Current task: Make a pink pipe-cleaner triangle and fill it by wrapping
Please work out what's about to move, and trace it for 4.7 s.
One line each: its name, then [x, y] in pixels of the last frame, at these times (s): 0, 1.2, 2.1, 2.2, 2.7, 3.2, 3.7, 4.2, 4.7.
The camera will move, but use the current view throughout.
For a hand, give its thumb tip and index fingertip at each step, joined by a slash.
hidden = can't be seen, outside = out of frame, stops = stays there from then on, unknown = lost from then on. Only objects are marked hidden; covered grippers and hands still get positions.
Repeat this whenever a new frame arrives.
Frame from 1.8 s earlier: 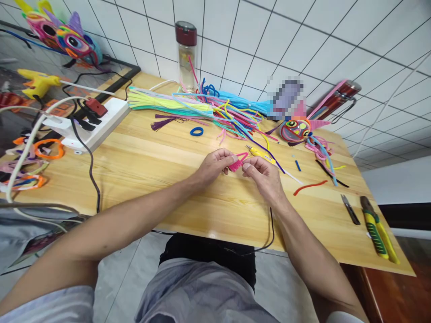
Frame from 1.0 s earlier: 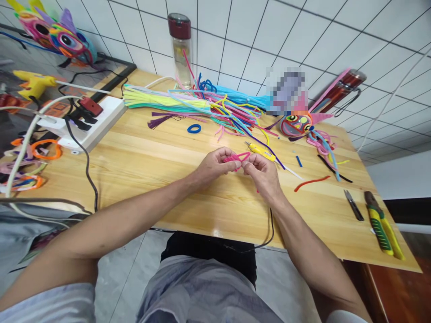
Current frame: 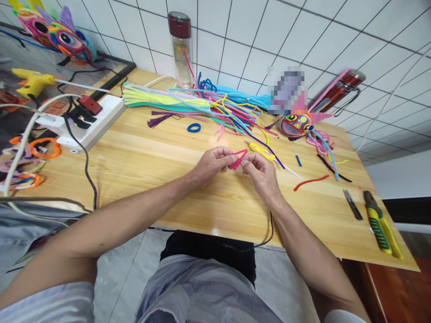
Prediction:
left hand: [241, 158]/[233, 160] [236, 170]/[241, 153] [244, 168]/[237, 169] [242, 167]/[237, 169] [243, 169]/[235, 169] [242, 169]/[233, 170] [241, 167]/[232, 170] [236, 162]/[230, 165] [234, 158]/[230, 160]
right hand: [240, 161]/[243, 166] [243, 163]/[246, 167] [242, 157]/[244, 161] [242, 157]/[244, 162] [240, 160]/[243, 164] [240, 160]/[243, 162] [241, 160]/[243, 161] [238, 165]/[233, 166] [236, 164]/[235, 162]

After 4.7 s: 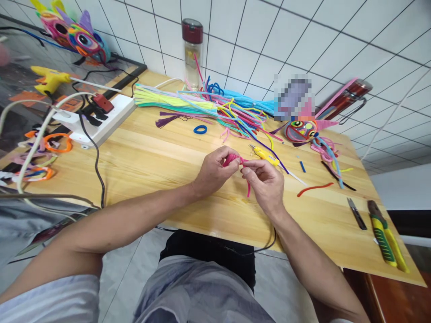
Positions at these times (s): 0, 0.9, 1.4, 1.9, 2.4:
left hand: [240, 161]/[236, 163] [245, 153]/[240, 161] [242, 154]/[238, 160] [242, 154]/[238, 158] [245, 152]/[241, 161]

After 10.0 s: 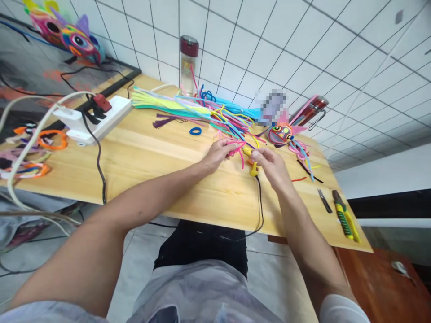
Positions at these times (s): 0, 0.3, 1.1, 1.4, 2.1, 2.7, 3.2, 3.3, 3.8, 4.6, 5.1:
pink pipe-cleaner triangle: [236, 149] [238, 150] [239, 154] [241, 153] [240, 155] [242, 156] [248, 156] [246, 156] [246, 156] [244, 161] [241, 158]
left hand: [242, 144]/[234, 150] [245, 147]/[237, 150] [245, 149]/[237, 152] [244, 147]/[239, 150] [247, 151]/[237, 152] [241, 148]/[239, 152] [241, 159]/[250, 157] [243, 156]/[246, 157] [252, 158]/[246, 160] [247, 162]/[243, 165] [247, 158]/[238, 162]
right hand: [250, 151]/[252, 155] [238, 152]/[240, 157] [242, 155]/[243, 160] [245, 156]/[245, 159] [244, 156]/[244, 159] [248, 159]/[246, 160] [252, 155]/[251, 160] [257, 150]/[251, 158] [250, 152]/[250, 157] [251, 150]/[252, 156] [250, 155]/[249, 158]

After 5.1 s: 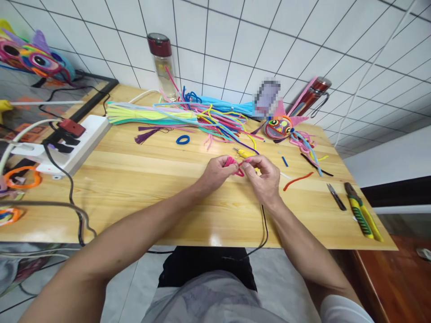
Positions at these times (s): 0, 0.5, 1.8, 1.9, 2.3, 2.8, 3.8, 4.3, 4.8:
left hand: [240, 166]/[232, 170] [240, 158]/[234, 164] [244, 159]/[237, 161] [245, 159]/[238, 161] [242, 159]/[237, 160] [243, 158]/[237, 162] [239, 158]/[236, 162] [244, 164]/[237, 165] [247, 167]/[240, 168]
right hand: [243, 162]/[243, 165] [240, 170]/[233, 169] [240, 161]/[241, 168] [245, 158]/[242, 164] [238, 162]/[244, 156] [237, 162]/[243, 157] [238, 164]/[242, 156] [240, 162]/[245, 155] [244, 161]/[245, 160]

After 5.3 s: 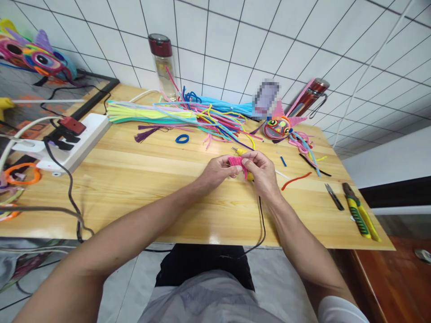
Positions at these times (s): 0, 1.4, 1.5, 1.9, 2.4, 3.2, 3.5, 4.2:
left hand: [246, 169]/[240, 165] [237, 154]/[231, 159] [237, 154]/[231, 160] [242, 158]/[233, 163] [240, 157]/[233, 165] [236, 170]/[242, 159] [237, 163]/[235, 165] [241, 170]/[237, 170]
right hand: [240, 159]/[242, 159] [237, 164]/[238, 165] [238, 164]/[239, 168] [238, 165]/[240, 167] [239, 165]/[240, 166] [240, 162]/[242, 164] [247, 153]/[244, 155] [242, 159]/[243, 160]

